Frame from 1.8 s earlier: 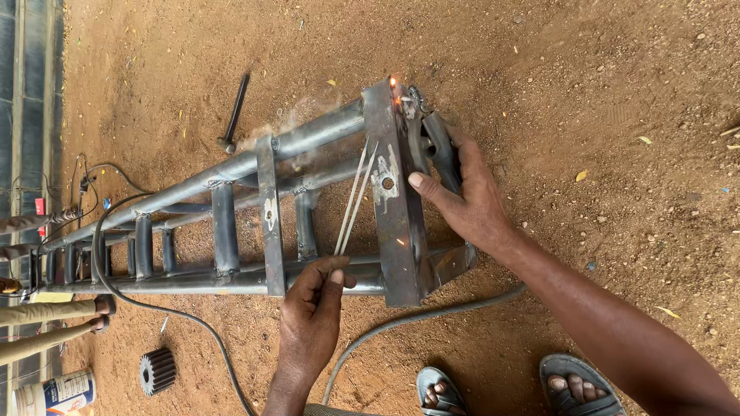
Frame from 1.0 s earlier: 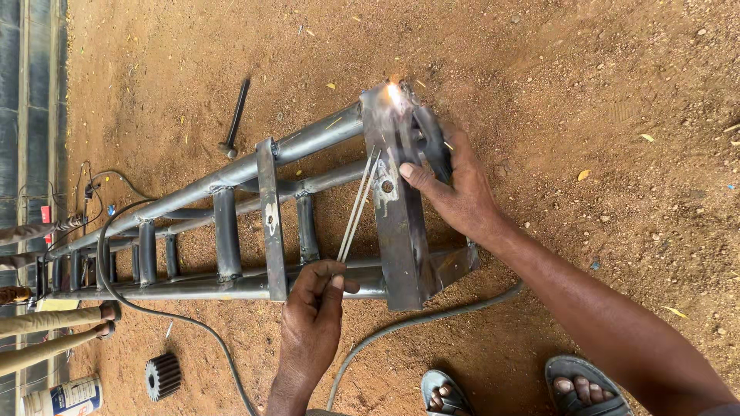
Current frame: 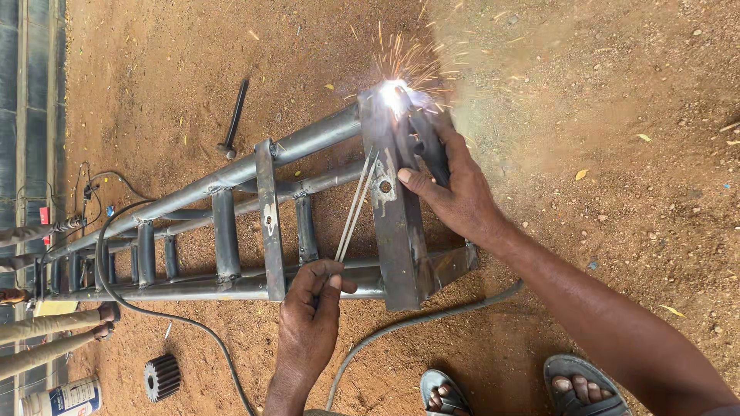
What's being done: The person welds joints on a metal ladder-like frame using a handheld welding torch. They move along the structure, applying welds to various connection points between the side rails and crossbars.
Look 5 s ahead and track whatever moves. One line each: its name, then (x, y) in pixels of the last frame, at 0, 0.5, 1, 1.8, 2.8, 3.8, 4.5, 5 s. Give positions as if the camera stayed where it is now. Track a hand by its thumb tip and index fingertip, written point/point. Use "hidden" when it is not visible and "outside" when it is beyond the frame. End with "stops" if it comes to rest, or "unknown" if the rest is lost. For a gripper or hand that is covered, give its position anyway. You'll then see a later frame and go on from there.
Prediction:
black welding electrode holder: (427, 139) (424, 140) (506, 122) (647, 186) outside outside outside outside
grey welding rod: (353, 208) (352, 209) (357, 214) (497, 326) outside outside outside outside
grey welding rod: (360, 208) (359, 209) (369, 209) (515, 327) (447, 388) stops
left hand: (334, 279)/(340, 269) (333, 278)/(340, 269) (332, 288)/(323, 264) (427, 382)/(435, 361) outside outside outside/(470, 415) (426, 399)/(443, 394)
right hand: (404, 176)/(431, 123) (403, 178)/(431, 126) (487, 160)/(521, 117) (661, 228)/(663, 201) outside outside outside outside

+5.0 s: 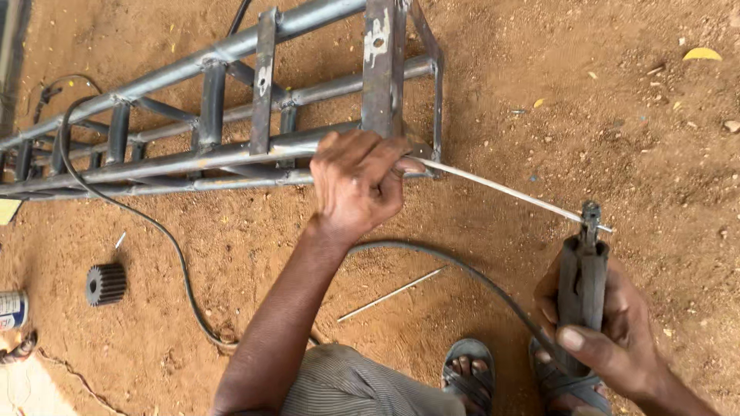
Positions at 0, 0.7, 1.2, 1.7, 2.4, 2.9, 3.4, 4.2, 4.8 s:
black welding electrode holder: (583, 283) (613, 180) (580, 185) (582, 192) (582, 196) (585, 193) (585, 193) (588, 190) (600, 190)
grey welding rod: (474, 179) (556, 48) (521, 79) (522, 80) (523, 91) (524, 90) (525, 92) (530, 95) (537, 79)
left hand: (385, 151)/(400, 147) (600, 231)/(586, 202) (586, 209)/(573, 187) (587, 228)/(562, 198) (589, 244)/(558, 219) (606, 231)/(570, 193) (572, 231)/(569, 193) (578, 229)/(575, 208) (582, 230)/(574, 206)
right hand: (564, 336)/(559, 293) (567, 202)/(593, 178) (532, 213)/(562, 189) (537, 217)/(562, 197) (540, 221)/(562, 197) (548, 223)/(558, 199) (557, 219)/(560, 194) (558, 219)/(564, 196) (566, 218)/(573, 191)

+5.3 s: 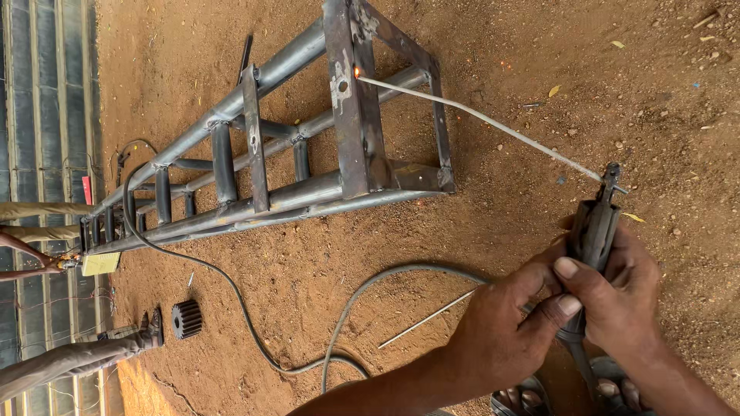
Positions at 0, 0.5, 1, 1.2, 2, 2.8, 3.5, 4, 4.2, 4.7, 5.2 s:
left hand: (577, 302)/(572, 284) (574, 301)/(564, 246) (577, 301)/(573, 263) (579, 300)/(574, 258) (577, 302)/(569, 251) (579, 301)/(569, 241) (582, 302)/(572, 256) (582, 303)/(574, 270) (583, 301)/(578, 261) (582, 300)/(575, 255) (583, 301)/(578, 262)

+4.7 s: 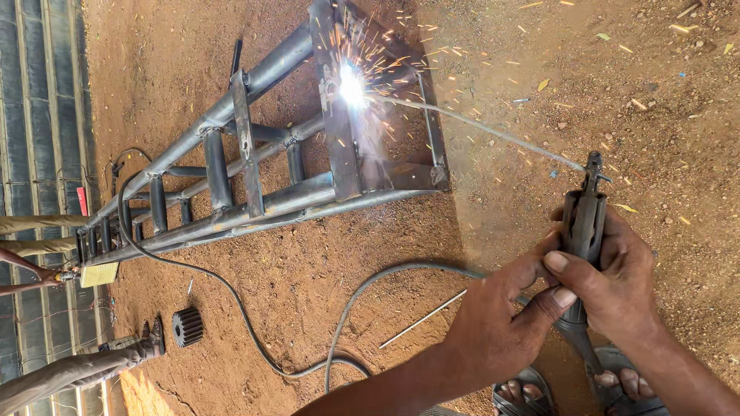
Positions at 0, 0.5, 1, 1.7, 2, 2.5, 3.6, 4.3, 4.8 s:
black welding electrode holder: (582, 226) (582, 229) (582, 228) (581, 229) (582, 229) (585, 233) (603, 241) (623, 332) (616, 325)
grey welding rod: (484, 127) (483, 127) (485, 129) (484, 131) (484, 132) (484, 130) (498, 127) (508, 214) (505, 212)
left hand: (573, 295)/(566, 250) (574, 295)/(569, 257) (572, 298)/(559, 238) (573, 299)/(567, 260) (575, 297)/(566, 240) (575, 301)/(569, 263) (575, 319)/(573, 288) outside/(596, 383) (592, 414)/(580, 382)
right hand: (557, 256)/(565, 218) (555, 259)/(564, 220) (554, 260)/(562, 219) (551, 259)/(562, 217) (551, 260)/(562, 218) (555, 263)/(568, 223) (566, 273)/(586, 230) (589, 359)/(608, 304) (580, 358)/(600, 296)

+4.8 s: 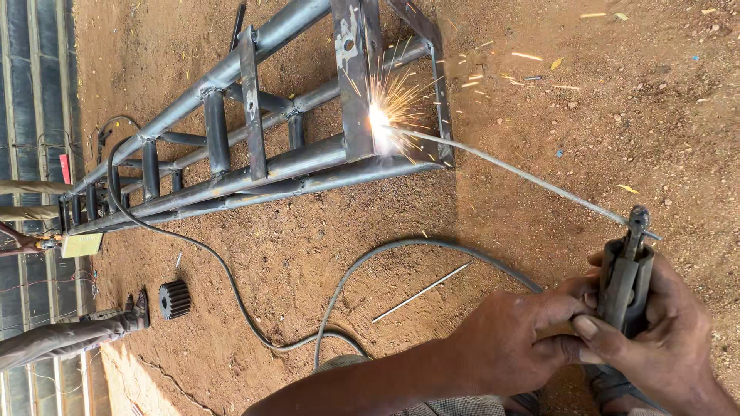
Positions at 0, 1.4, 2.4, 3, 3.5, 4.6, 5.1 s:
grey welding rod: (520, 173) (519, 173) (531, 162) (520, 175) (520, 176) (517, 176) (522, 171)
left hand: (598, 359)/(586, 332) (595, 353)/(604, 313) (596, 354)/(582, 332) (603, 359)/(585, 333) (598, 353)/(589, 326) (593, 352)/(585, 326) (598, 354)/(584, 331)

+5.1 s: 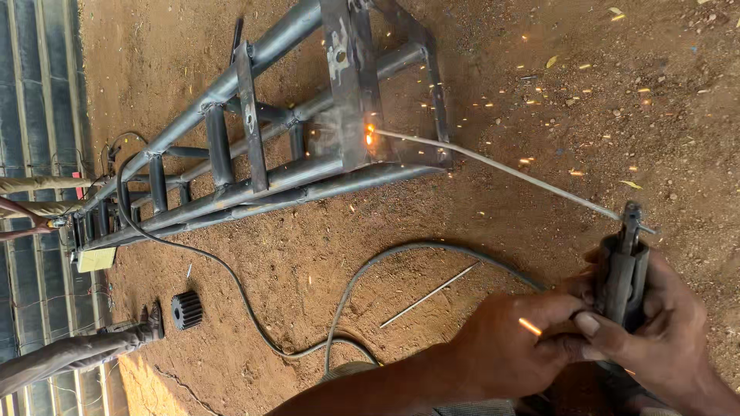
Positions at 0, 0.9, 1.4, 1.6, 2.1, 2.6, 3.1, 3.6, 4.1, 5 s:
black welding electrode holder: (621, 277) (613, 276) (610, 274) (610, 274) (612, 273) (610, 273) (608, 273) (610, 274) (605, 274) (604, 271)
left hand: (598, 358)/(583, 334) (596, 351)/(584, 329) (597, 349)/(585, 327) (604, 351)/(588, 328) (605, 349)/(586, 330) (602, 348)/(589, 330) (603, 346)/(593, 322) (599, 350)/(586, 328) (602, 348)/(590, 323) (602, 345)/(588, 320)
right hand: (584, 314)/(600, 257) (580, 315)/(594, 256) (580, 313)/(590, 253) (581, 312)/(591, 267) (581, 312)/(594, 258) (580, 311)/(587, 259) (579, 312)/(586, 259) (578, 312)/(589, 259) (571, 312)/(584, 260) (574, 309)/(580, 261)

